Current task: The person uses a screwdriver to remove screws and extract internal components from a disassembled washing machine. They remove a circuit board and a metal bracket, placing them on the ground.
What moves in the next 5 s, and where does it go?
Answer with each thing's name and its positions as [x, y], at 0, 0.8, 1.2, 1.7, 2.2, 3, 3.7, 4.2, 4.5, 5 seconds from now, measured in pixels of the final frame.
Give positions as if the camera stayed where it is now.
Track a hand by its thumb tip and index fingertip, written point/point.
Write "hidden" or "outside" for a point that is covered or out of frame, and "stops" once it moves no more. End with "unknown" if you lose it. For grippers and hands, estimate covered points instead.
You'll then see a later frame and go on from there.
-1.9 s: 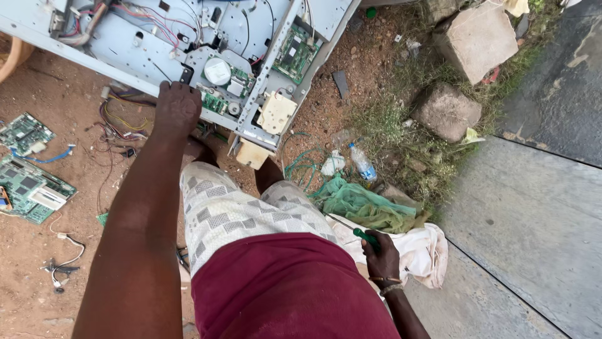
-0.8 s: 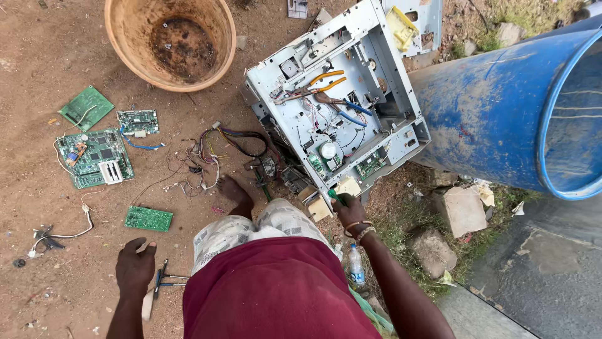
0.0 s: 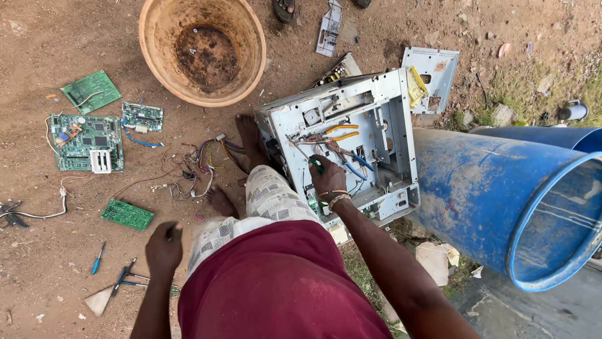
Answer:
green-handled screwdriver: [312, 161] [310, 124] [309, 120] [305, 122] [294, 123] [297, 129] [292, 133] [286, 125] [296, 141] [292, 148]
left hand: [180, 225]/[175, 222] [295, 121]/[294, 125] [295, 117]/[292, 121] [271, 133]/[269, 138] [181, 290]/[182, 294] [202, 312]/[202, 312] [211, 317]/[209, 316] [203, 321]/[201, 321] [200, 324]/[200, 323] [199, 337]/[198, 334]
right hand: [309, 162]/[312, 156] [312, 126]/[311, 122] [310, 121]/[310, 118] [308, 123]/[307, 126] [302, 130]/[303, 128] [301, 128]/[307, 128] [302, 140]/[306, 134] [304, 141]/[305, 134] [300, 147]/[302, 146] [304, 154]/[300, 149]

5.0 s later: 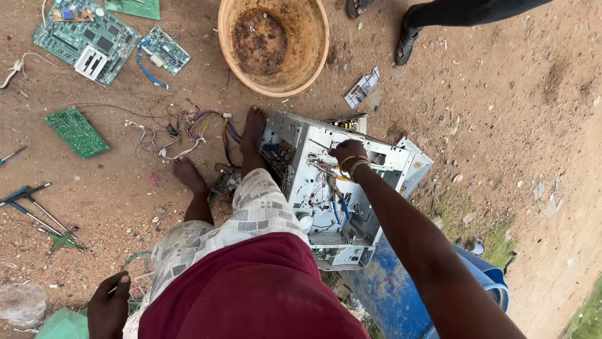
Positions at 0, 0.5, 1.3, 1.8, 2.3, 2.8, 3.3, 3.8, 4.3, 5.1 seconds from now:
green-handled screwdriver: [328, 149] [327, 145] [324, 158] [321, 157] [327, 138] [321, 146] [325, 146] [325, 143] [335, 137] [330, 137]
left hand: [128, 278]/[125, 275] [120, 282]/[120, 278] [130, 288]/[126, 284] [144, 288]/[134, 284] [138, 259]/[130, 256] [141, 253]/[134, 248] [134, 265]/[125, 258] [125, 259]/[118, 256] [125, 248]/[118, 246] [108, 263]/[97, 261]
right hand: [336, 160]/[335, 154] [338, 152]/[338, 146] [327, 168]/[328, 162] [326, 166]/[328, 160] [330, 147]/[333, 146] [324, 154]/[328, 154] [330, 153]/[330, 152] [331, 153]/[333, 149] [338, 133]/[347, 134] [332, 138]/[338, 135]

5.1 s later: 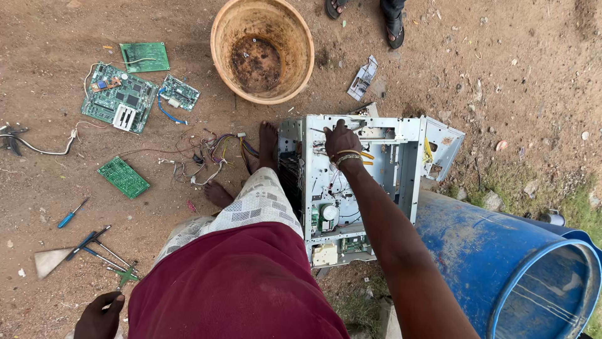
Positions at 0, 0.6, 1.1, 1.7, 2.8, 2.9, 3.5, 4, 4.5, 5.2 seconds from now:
green-handled screwdriver: [325, 132] [335, 120] [371, 196] [374, 209] [321, 265] [307, 276] outside outside outside outside
left hand: [128, 287]/[121, 287] [177, 198]/[172, 196] [315, 95]/[316, 91] [329, 89]/[331, 74] [187, 143]/[183, 141] [160, 155]/[154, 151] [116, 239]/[112, 232] [138, 236]/[139, 227] [133, 269]/[134, 259] [237, 297]/[236, 279]
right hand: [325, 132]/[332, 127] [341, 127]/[342, 122] [377, 201]/[378, 198] [381, 218]/[381, 216] [331, 271]/[320, 272] [315, 284]/[303, 285] outside outside outside outside

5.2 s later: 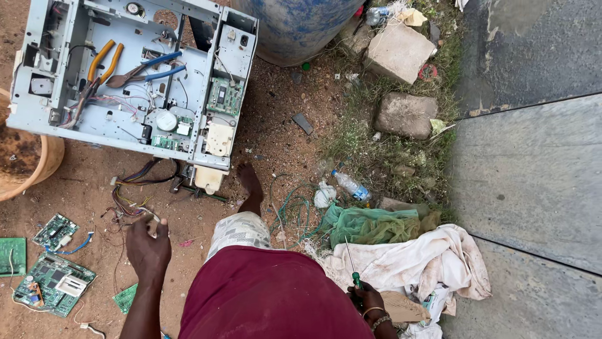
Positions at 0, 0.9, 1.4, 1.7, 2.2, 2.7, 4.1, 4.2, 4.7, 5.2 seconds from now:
green-handled screwdriver: [356, 277] [344, 21] outside outside outside outside outside outside outside outside
left hand: [165, 221]/[150, 218] [214, 170]/[201, 176] [262, 163]/[254, 174] [309, 140]/[305, 154] [347, 100]/[342, 114] [361, 100]/[359, 115] [346, 91]/[344, 106] [347, 93]/[345, 107] [348, 91]/[346, 105] [355, 93]/[355, 106]
right hand: [352, 281]/[349, 279] [346, 22]/[346, 20] outside outside outside outside outside outside outside outside

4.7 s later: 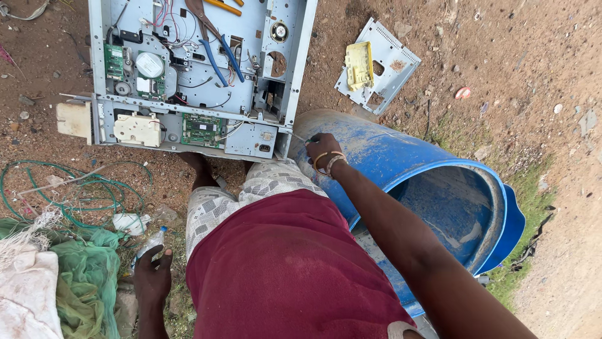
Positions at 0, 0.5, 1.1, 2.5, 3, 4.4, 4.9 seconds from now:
green-handled screwdriver: [309, 141] [298, 138] [305, 129] [317, 141] [325, 136] hidden hidden
left hand: [171, 254]/[160, 251] [178, 257]/[169, 255] [162, 253]/[154, 252] [109, 246]/[100, 241] [107, 238]/[99, 233] unknown
right hand: [308, 145]/[309, 149] [308, 150]/[311, 147] [312, 145]/[315, 140] [316, 144]/[323, 135] [325, 133]/[336, 131] [286, 130]/[293, 118] [290, 120]/[293, 111]

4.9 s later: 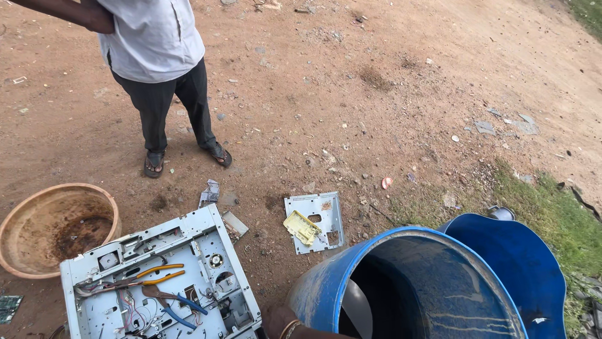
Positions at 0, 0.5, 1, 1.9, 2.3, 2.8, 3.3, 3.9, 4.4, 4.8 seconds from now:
green-handled screwdriver: hidden hidden outside outside outside outside outside [306, 305] [335, 250] [332, 251]
right hand: [265, 326]/[264, 317] outside outside [294, 338]/[294, 331] outside/[286, 336] outside outside/[273, 334] [318, 323]/[316, 317] [346, 259]/[350, 253] [342, 259]/[346, 254]

